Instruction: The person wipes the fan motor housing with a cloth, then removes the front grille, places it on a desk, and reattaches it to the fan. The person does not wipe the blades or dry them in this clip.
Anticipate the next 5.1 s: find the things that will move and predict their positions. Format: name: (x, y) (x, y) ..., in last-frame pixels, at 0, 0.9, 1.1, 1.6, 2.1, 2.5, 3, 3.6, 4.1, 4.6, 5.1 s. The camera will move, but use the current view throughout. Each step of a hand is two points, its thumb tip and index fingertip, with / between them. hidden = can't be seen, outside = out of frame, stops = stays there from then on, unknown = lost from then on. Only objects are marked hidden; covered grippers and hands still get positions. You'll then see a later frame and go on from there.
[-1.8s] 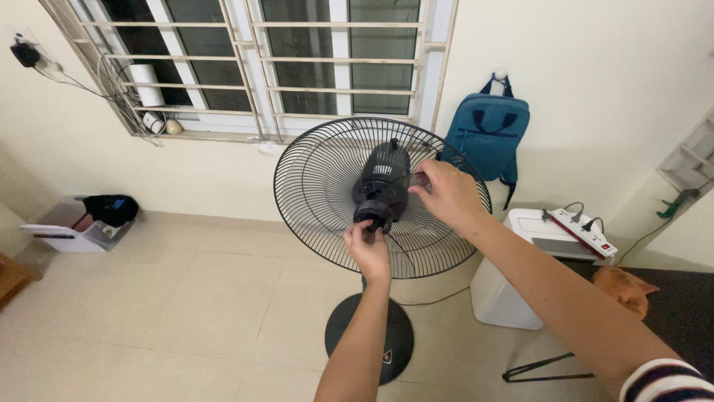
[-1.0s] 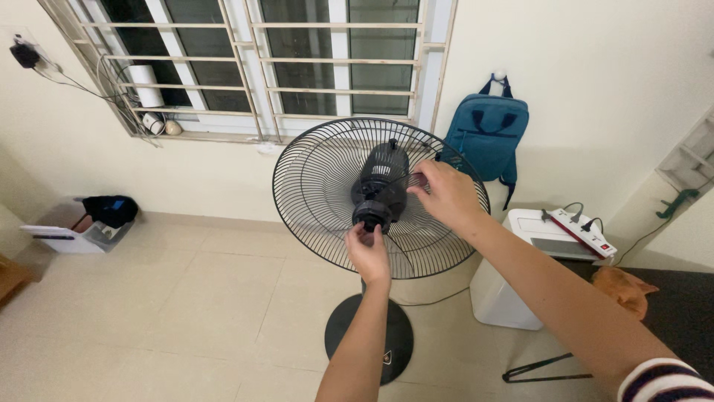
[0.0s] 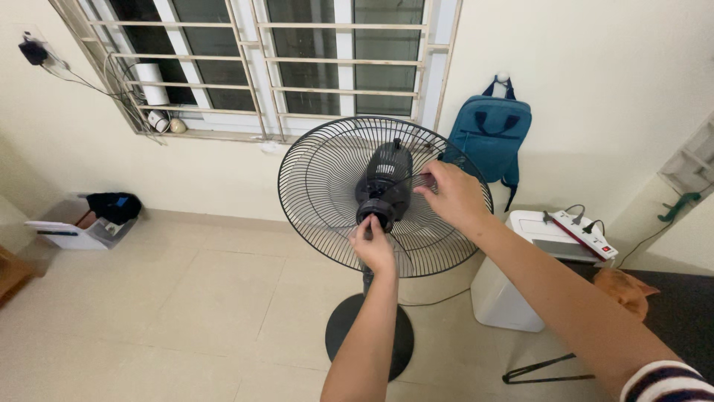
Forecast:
left hand: (376, 217)/(368, 217) (374, 217)/(365, 230) (373, 215)/(366, 229) (371, 216)/(364, 224) (372, 219)/(370, 221) (372, 219)/(381, 223) (372, 222)/(371, 220) (382, 224)/(369, 225) (382, 219)/(369, 222) (372, 218)/(367, 230) (369, 217)/(377, 226)

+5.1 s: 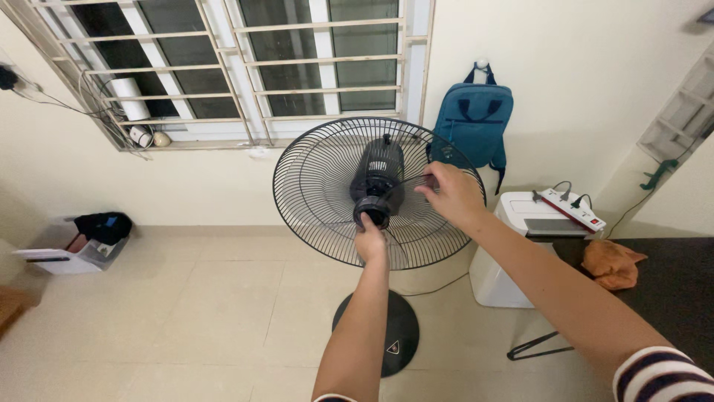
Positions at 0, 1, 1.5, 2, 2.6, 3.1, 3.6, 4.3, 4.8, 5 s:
left hand: (365, 213)/(373, 221) (362, 214)/(379, 230) (376, 214)/(367, 225) (375, 215)/(365, 221) (380, 219)/(368, 226) (383, 214)/(364, 222) (365, 213)/(373, 229) (377, 217)/(366, 230) (371, 214)/(368, 229) (386, 223)/(371, 211)

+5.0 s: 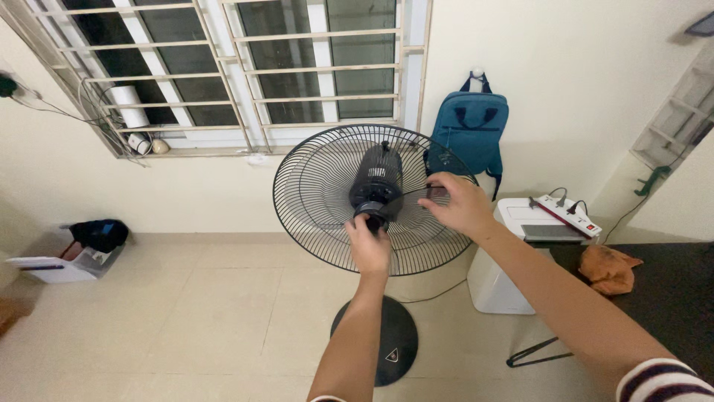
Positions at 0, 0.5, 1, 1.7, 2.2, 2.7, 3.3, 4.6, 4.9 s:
left hand: (382, 230)/(367, 218) (377, 223)/(362, 221) (375, 219)/(357, 229) (374, 220)/(364, 232) (373, 219)/(365, 231) (382, 222)/(358, 229) (375, 221)/(361, 231) stops
right hand: (421, 203)/(429, 182) (429, 207)/(434, 199) (413, 212)/(412, 206) (416, 217)/(416, 213) (415, 217)/(415, 213) (413, 223)/(411, 212) (416, 224)/(412, 219) (410, 232)/(405, 226) (413, 233)/(406, 225)

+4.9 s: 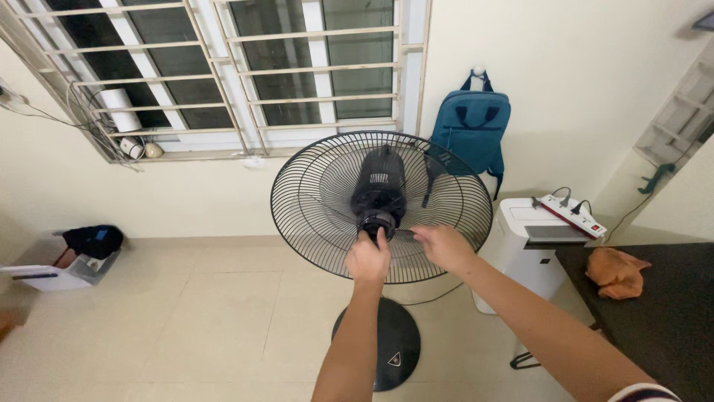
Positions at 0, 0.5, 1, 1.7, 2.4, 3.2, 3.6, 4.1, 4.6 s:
red and pink striped cloth: hidden hidden hidden hidden hidden hidden hidden (527, 283) (405, 291)
left hand: (381, 229)/(367, 239) (381, 229)/(369, 239) (384, 231)/(368, 238) (391, 241)/(375, 252) (386, 240)/(374, 254) (386, 241)/(379, 257) (389, 243)/(382, 262) (404, 237)/(391, 255) (390, 243)/(394, 250)
right hand: (418, 239)/(411, 231) (420, 242)/(410, 231) (416, 245)/(411, 237) (436, 249)/(444, 236) (460, 248)/(464, 245) outside (695, 387)/(711, 401) (550, 284)/(563, 272) (419, 263)/(425, 271)

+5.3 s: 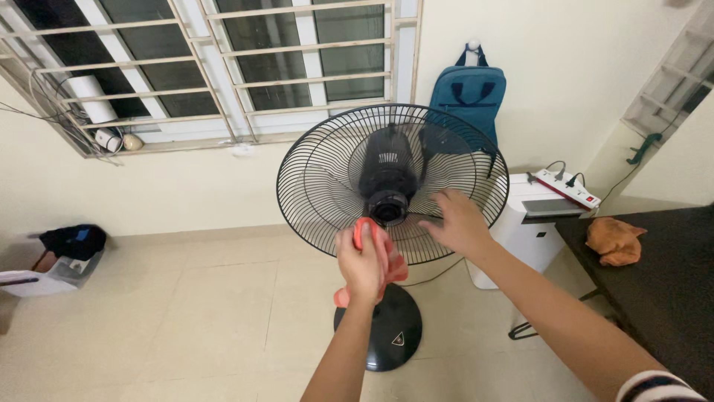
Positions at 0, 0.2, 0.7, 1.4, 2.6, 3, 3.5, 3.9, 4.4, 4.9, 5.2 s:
red and pink striped cloth: (377, 259) (384, 256) (395, 284) (390, 275) (409, 271) (433, 204) (419, 228) (389, 258) (393, 237) (404, 260) (411, 260)
left hand: (366, 228)/(364, 231) (387, 223)/(377, 213) (387, 244)/(374, 226) (385, 234)/(381, 211) (429, 231)/(429, 219) (436, 179)/(413, 151) (394, 207)/(393, 197) (373, 221)/(371, 216) (395, 237)/(393, 224) (396, 241)/(395, 237) (389, 227)/(378, 219)
right hand: (423, 222)/(432, 195) (412, 226)/(405, 219) (413, 227)/(411, 224) (399, 167)/(372, 129) (450, 204)/(463, 195) (461, 206)/(468, 199) (456, 208)/(472, 201) (452, 199)/(471, 192) (442, 185)/(459, 175) (439, 191)/(461, 180) (441, 195)/(458, 188)

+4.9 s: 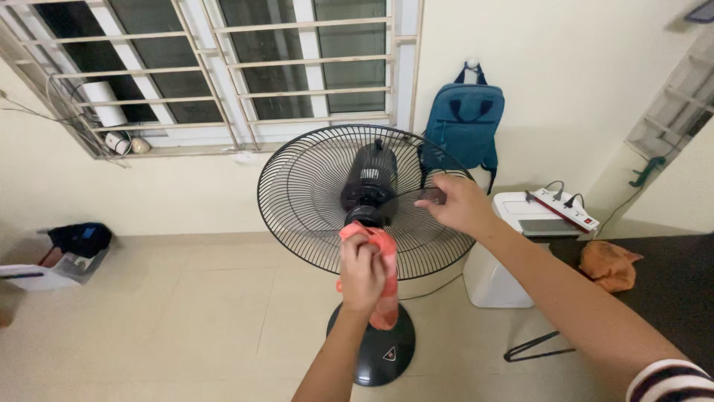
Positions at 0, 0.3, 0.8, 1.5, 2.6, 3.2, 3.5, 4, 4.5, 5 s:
red and pink striped cloth: (380, 271) (388, 272) (397, 276) (366, 270) (381, 284) (390, 292) (387, 269) (379, 264) (386, 279) (424, 278)
left hand: (374, 252)/(372, 249) (369, 238)/(358, 230) (369, 231)/(350, 231) (357, 236)/(349, 232) (376, 244)/(368, 232) (380, 248)/(373, 239) (364, 234)/(355, 225) (378, 239)/(370, 223) (374, 228)/(358, 231) (357, 222)/(366, 226)
right hand: (417, 205)/(439, 195) (420, 209)/(437, 203) (422, 209)/(439, 206) (420, 211)/(437, 207) (419, 209)/(437, 202) (425, 209)/(446, 205) stops

